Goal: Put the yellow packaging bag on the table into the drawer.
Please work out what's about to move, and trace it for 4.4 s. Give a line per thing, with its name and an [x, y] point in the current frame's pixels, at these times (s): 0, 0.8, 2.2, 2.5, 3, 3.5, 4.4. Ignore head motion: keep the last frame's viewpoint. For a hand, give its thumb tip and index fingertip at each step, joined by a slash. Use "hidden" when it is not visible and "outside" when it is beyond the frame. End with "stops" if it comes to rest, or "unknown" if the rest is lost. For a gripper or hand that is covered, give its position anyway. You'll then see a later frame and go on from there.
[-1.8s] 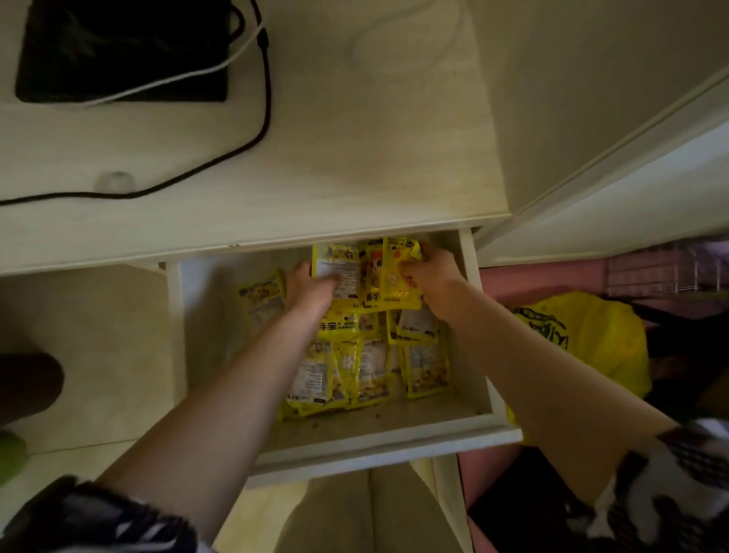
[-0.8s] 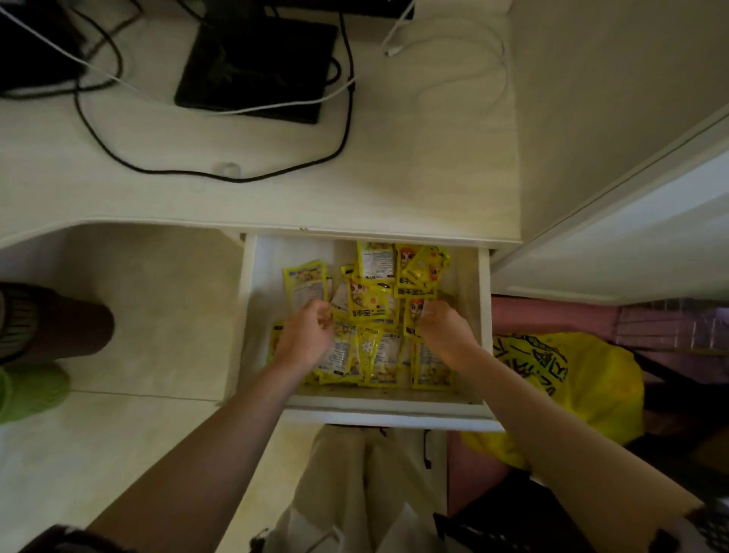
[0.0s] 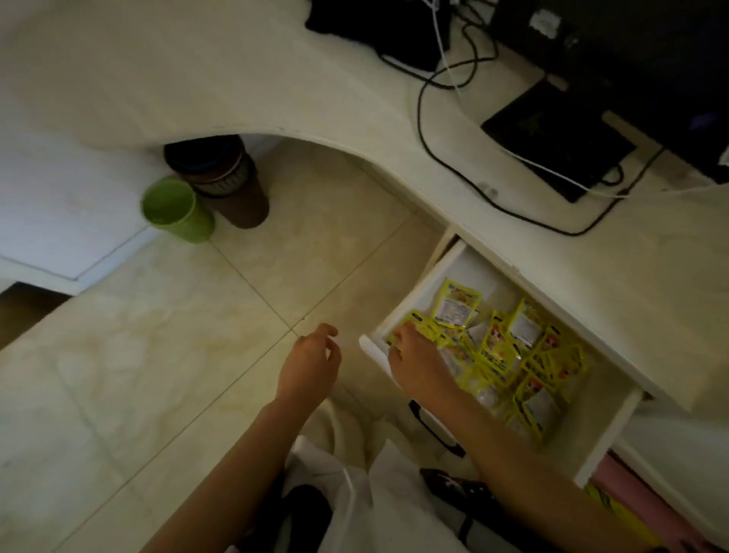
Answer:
left hand: [336, 340]/[335, 326] [159, 225]/[166, 219] outside outside outside outside outside
right hand: [393, 344]/[394, 331] [224, 201]/[232, 196] outside outside outside outside outside

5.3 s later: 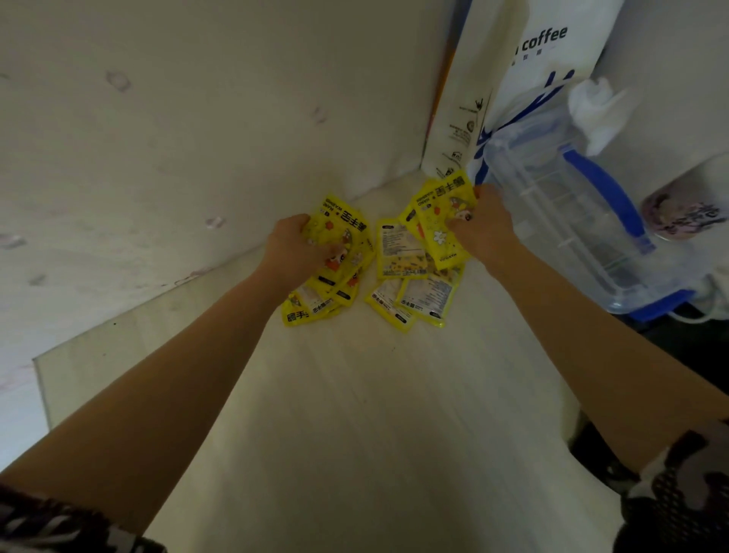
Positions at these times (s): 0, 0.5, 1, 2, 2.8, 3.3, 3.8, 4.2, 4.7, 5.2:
bunch of yellow packets: [337, 241] [373, 253] [368, 282] [337, 467] outside outside outside outside outside outside
bunch of yellow packets: [444, 218] [451, 241] [447, 257] [435, 457] outside outside outside outside outside outside
left hand: [344, 247]/[331, 237] [383, 252]/[372, 247] [378, 282]/[359, 273] [341, 461]/[324, 453] outside outside outside outside outside outside
right hand: [454, 215]/[460, 204] [454, 240]/[456, 244] [446, 258]/[455, 260] [440, 464]/[440, 445] outside outside outside unknown

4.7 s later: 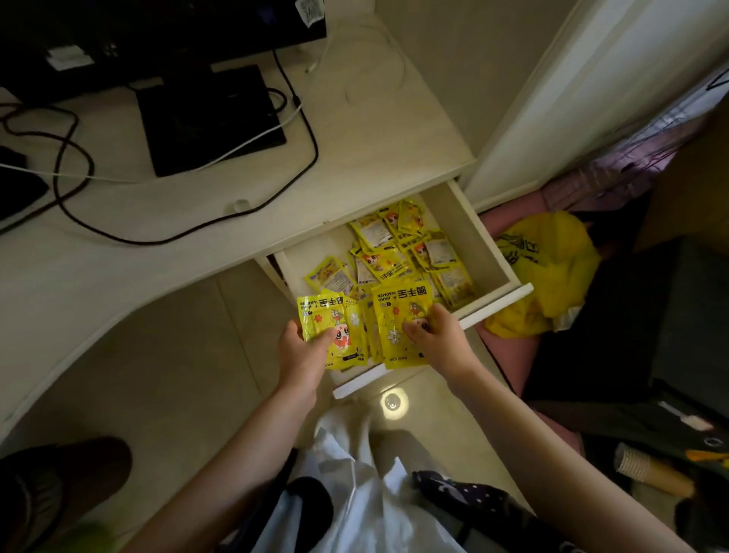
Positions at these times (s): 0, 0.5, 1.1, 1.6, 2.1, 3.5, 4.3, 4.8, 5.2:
bunch of yellow packets: [334, 330] [339, 293] [327, 263] [329, 270] [329, 270] [329, 270] hidden hidden hidden
bunch of yellow packets: [402, 324] [404, 279] [370, 248] [353, 244] [353, 244] [353, 244] hidden hidden hidden
left hand: [334, 322]/[287, 316] [347, 285]/[315, 293] [334, 260]/[312, 266] [343, 287]/[329, 280] [348, 325]/[333, 314] outside outside outside outside
right hand: [407, 322]/[415, 328] [406, 269]/[411, 261] [369, 237]/[370, 231] [408, 242]/[399, 235] [398, 270]/[386, 264] outside outside outside outside

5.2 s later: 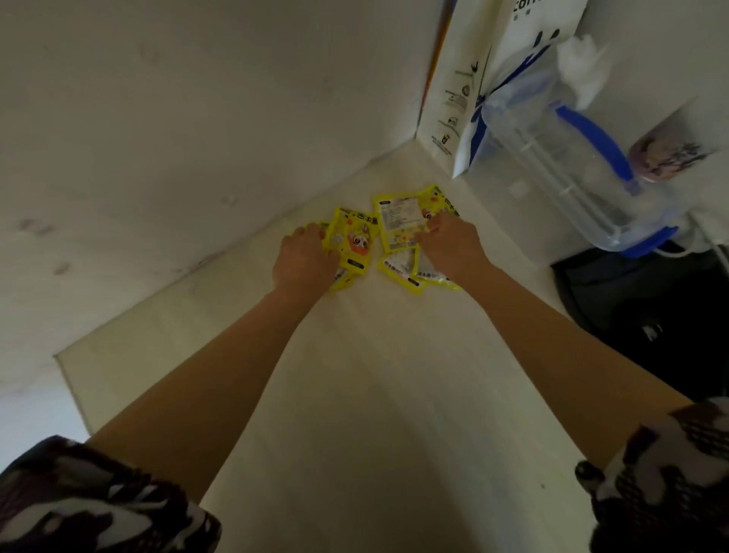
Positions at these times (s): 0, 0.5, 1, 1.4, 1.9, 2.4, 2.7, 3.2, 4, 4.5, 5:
bunch of yellow packets: [345, 245] [340, 249] [326, 256] [326, 257] [336, 256] [338, 260] [339, 258] [340, 257] [342, 255] [330, 247] [314, 261]
bunch of yellow packets: [410, 231] [408, 234] [433, 240] [436, 254] [426, 257] [426, 269] [426, 266] [432, 256] [424, 220] [439, 224] [420, 258]
left hand: [332, 248]/[323, 237] [363, 233]/[334, 224] [338, 242]/[308, 234] [330, 245]/[306, 244] [351, 245]/[328, 226] [356, 252]/[335, 245] [359, 252]/[340, 234] [367, 248]/[344, 235] [368, 246]/[347, 229] [341, 241]/[316, 217] [326, 249]/[303, 242]
right hand: [419, 230]/[428, 223] [390, 224]/[420, 201] [434, 223]/[457, 210] [442, 253]/[465, 243] [435, 256]/[453, 238] [434, 268]/[449, 244] [433, 262]/[448, 239] [437, 253]/[447, 230] [422, 219]/[420, 198] [438, 218]/[444, 195] [426, 253]/[423, 227]

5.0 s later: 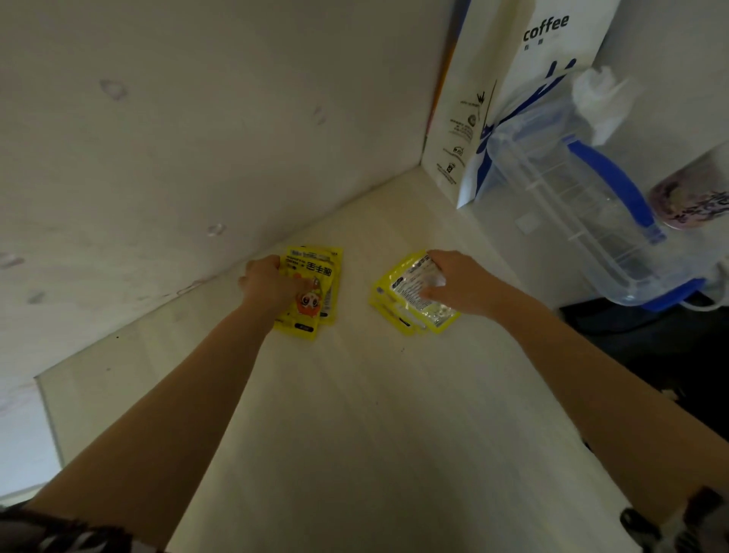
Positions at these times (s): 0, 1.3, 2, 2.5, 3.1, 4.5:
bunch of yellow packets: [306, 290] [317, 411] outside outside outside outside
bunch of yellow packets: [418, 292] [449, 374] outside outside outside outside
left hand: [317, 279]/[295, 270] [307, 400]/[302, 386] outside outside outside outside
right hand: [421, 290]/[420, 260] [467, 394]/[464, 368] outside outside unknown

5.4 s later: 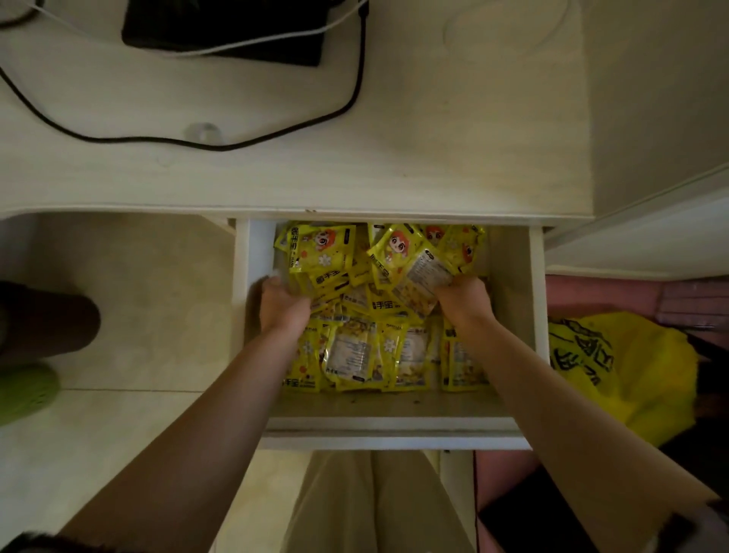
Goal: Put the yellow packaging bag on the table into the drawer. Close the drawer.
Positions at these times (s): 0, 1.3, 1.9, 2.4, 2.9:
white desk drawer: [390, 325] [389, 326] [387, 285] [387, 253] [385, 236]
bunch of yellow packets: [412, 268] [415, 247] [415, 247] hidden hidden
left hand: [305, 296]/[282, 276] [310, 439]/[313, 431] [314, 369]/[318, 362] [315, 281]/[319, 278] [326, 238]/[316, 228]
right hand: [440, 288]/[436, 296] [502, 439]/[493, 431] [499, 373]/[494, 369] [490, 284]/[486, 284] [487, 245]/[491, 237]

